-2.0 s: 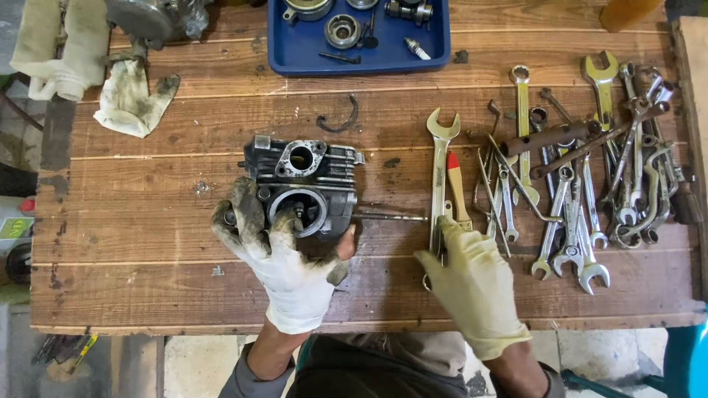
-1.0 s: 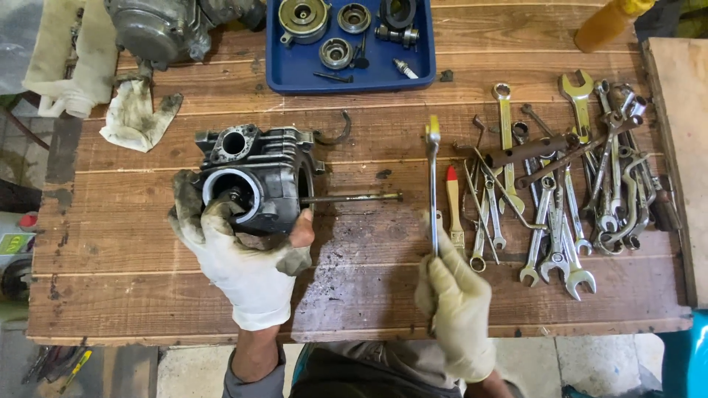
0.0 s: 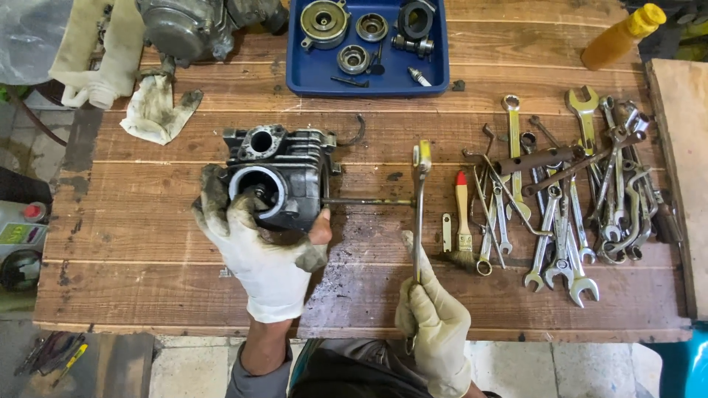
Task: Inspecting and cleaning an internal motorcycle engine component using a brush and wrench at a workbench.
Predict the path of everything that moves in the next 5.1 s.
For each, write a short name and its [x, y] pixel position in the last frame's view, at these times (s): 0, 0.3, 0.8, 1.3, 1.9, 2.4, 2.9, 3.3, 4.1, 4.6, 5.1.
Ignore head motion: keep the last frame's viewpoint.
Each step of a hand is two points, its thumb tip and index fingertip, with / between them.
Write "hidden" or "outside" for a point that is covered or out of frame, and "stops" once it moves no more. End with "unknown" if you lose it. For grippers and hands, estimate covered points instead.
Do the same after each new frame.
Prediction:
finned motorcycle cylinder head: [279, 178] [280, 178] [300, 180] [296, 182] [293, 181] [304, 188] [309, 195] [285, 195] [301, 199] [308, 201] [310, 203]
large combination wrench: [419, 235] [426, 235] [443, 242] [421, 240] [441, 243] [418, 250] [435, 261] [424, 260] [459, 230] [415, 235] [413, 229]
left hand: [330, 216]/[257, 194] [330, 211]/[254, 193] [350, 229]/[275, 188] [349, 233]/[268, 191] [345, 223]/[267, 191] [349, 228]/[282, 200] [355, 235]/[287, 211] [338, 238]/[263, 208] [344, 241]/[278, 216] [348, 246]/[286, 222] [353, 248]/[287, 227]
right hand: [414, 288]/[421, 249] [418, 287]/[426, 242] [430, 280]/[435, 241] [411, 293]/[420, 257] [427, 281]/[431, 243] [412, 291]/[415, 255] [430, 288]/[422, 265] [417, 292]/[411, 262] [457, 278]/[475, 243] [424, 275]/[428, 236] [419, 272]/[432, 242]

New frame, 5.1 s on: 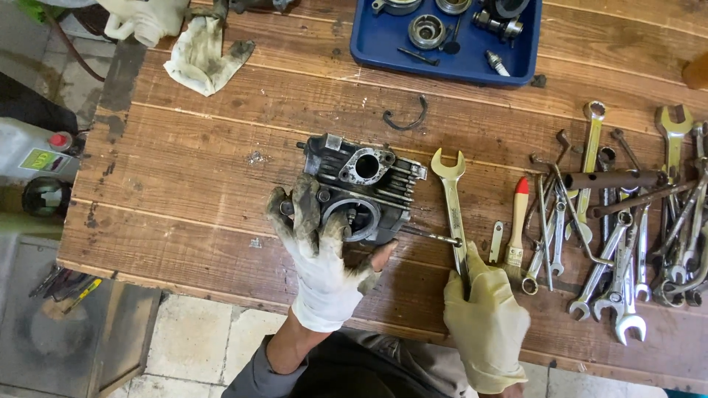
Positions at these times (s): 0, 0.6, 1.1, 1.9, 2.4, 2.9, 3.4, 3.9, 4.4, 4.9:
finned motorcycle cylinder head: [361, 190] [352, 200] [340, 212] [355, 194] [362, 190] [361, 188] [364, 186] [365, 190] [338, 179] [286, 160]
large combination wrench: [457, 232] [452, 233] [452, 233] [452, 233] [452, 233] [452, 233] [452, 233] [450, 243] [470, 244] [421, 243]
long steel bolt: [430, 235] [430, 235] [397, 253] [417, 237] [421, 234] [418, 235] [422, 235] [422, 235] [407, 223] [334, 189]
left hand: [396, 244]/[336, 214] [351, 257]/[325, 218] [319, 252]/[320, 235] [347, 241]/[327, 216] [338, 226]/[316, 207] [349, 222]/[345, 213] [349, 219]/[341, 211] [361, 201]/[350, 206] [329, 186]/[294, 162] [240, 165]/[237, 158]
right hand: [455, 278]/[472, 248] [460, 277]/[472, 238] [430, 265]/[420, 240] [439, 248]/[437, 237] [439, 246]/[439, 240] [438, 249]/[438, 241] [450, 258]/[472, 211] [445, 282]/[468, 248] [464, 282]/[479, 238] [417, 294]/[433, 252]

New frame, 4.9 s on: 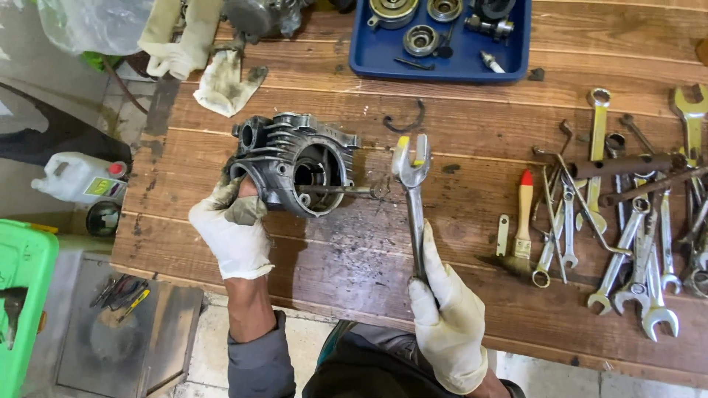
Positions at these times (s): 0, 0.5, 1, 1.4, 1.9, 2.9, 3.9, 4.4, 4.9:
finned motorcycle cylinder head: [293, 164] [288, 163] [290, 169] [280, 163] [282, 161] [284, 162] [365, 182] stops
large combination wrench: [417, 232] [434, 225] [386, 258] [396, 263] [402, 255] [356, 246] [548, 221] stops
long steel bolt: [341, 190] [326, 187] [320, 207] [286, 195] [291, 193] hidden [426, 234] [426, 234] [414, 229]
left hand: [253, 169]/[251, 164] [245, 175]/[243, 176] [244, 176]/[244, 167] [229, 165]/[236, 180] [231, 166]/[232, 174] [239, 164]/[242, 162] [359, 198]/[347, 191] [357, 200]/[340, 199] [353, 210]/[343, 197]
right hand: [417, 282]/[429, 240] [414, 272]/[438, 239] [389, 307]/[395, 256] [400, 308]/[408, 256] [397, 295]/[414, 250] [365, 282]/[367, 240] [544, 242]/[558, 222] [460, 265]/[456, 227] [422, 236]/[416, 217]

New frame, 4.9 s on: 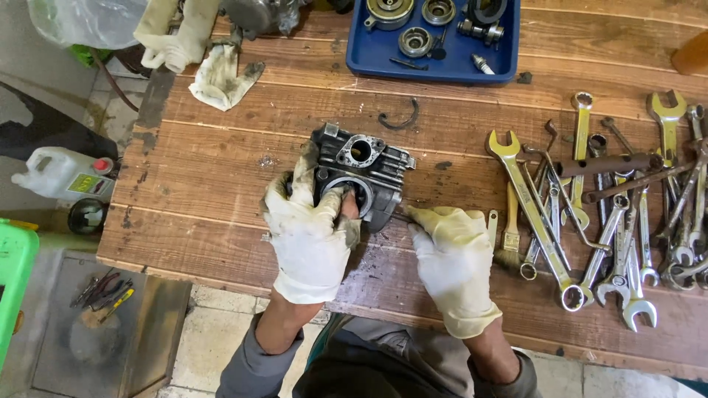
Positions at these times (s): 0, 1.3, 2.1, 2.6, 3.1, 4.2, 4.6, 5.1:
left hand: [348, 201]/[338, 187] [346, 187]/[324, 167] [351, 194]/[324, 152] [350, 196]/[323, 153] [337, 202]/[322, 163] [302, 201]/[304, 162] [300, 204]/[305, 164] [308, 194]/[307, 161]
right hand: [414, 228]/[409, 210] [423, 229]/[425, 223] [438, 234]/[434, 225] [441, 232]/[441, 224] [438, 232]/[436, 224] [443, 235]/[441, 232] [444, 222]/[442, 248] [452, 220]/[442, 243]

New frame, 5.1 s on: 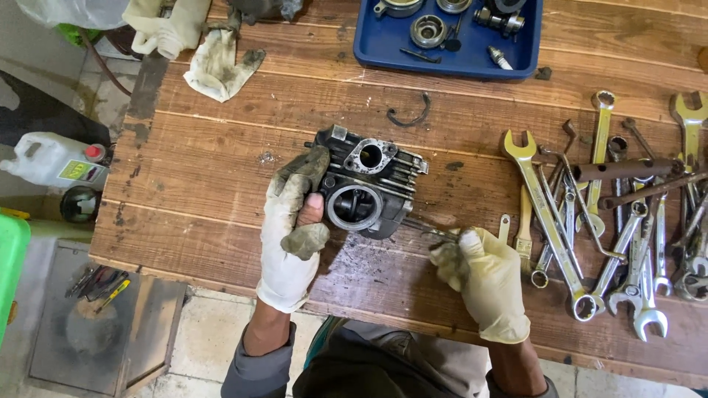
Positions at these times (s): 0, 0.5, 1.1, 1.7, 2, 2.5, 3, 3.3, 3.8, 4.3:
long steel bolt: [429, 229] [429, 228] [426, 228] [425, 231] [426, 229] [428, 228] [457, 199] [456, 191] [471, 194] [490, 199]
left hand: [314, 198]/[314, 164] [314, 195]/[317, 161] [311, 200]/[311, 163] [314, 204]/[307, 169] [300, 185]/[305, 159] [336, 203]/[309, 163] [313, 198]/[313, 162] [358, 206]/[316, 150] [367, 215]/[359, 191] [355, 218]/[357, 202]
right hand: [466, 227]/[452, 250] [458, 237]/[450, 233] [453, 238]/[441, 226] [454, 234]/[454, 252] [455, 235]/[447, 248] [451, 235]/[448, 236] [476, 229]/[481, 226] [461, 237]/[456, 231] [393, 240]/[420, 176] [394, 243]/[400, 228]

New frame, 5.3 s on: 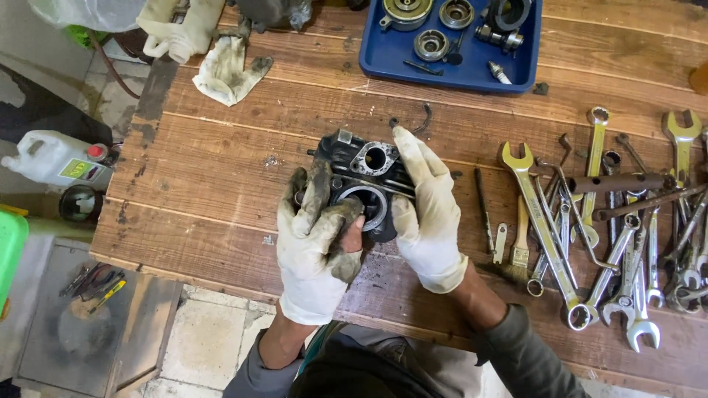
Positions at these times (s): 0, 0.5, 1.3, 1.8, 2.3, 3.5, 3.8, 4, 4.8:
left hand: [357, 218]/[355, 205] [354, 225]/[332, 195] [348, 231]/[340, 227] [368, 231]/[356, 211] [394, 235]/[368, 177] [386, 226]/[367, 192] [382, 223]/[358, 207] [370, 223]/[357, 203] [363, 219]/[350, 217]

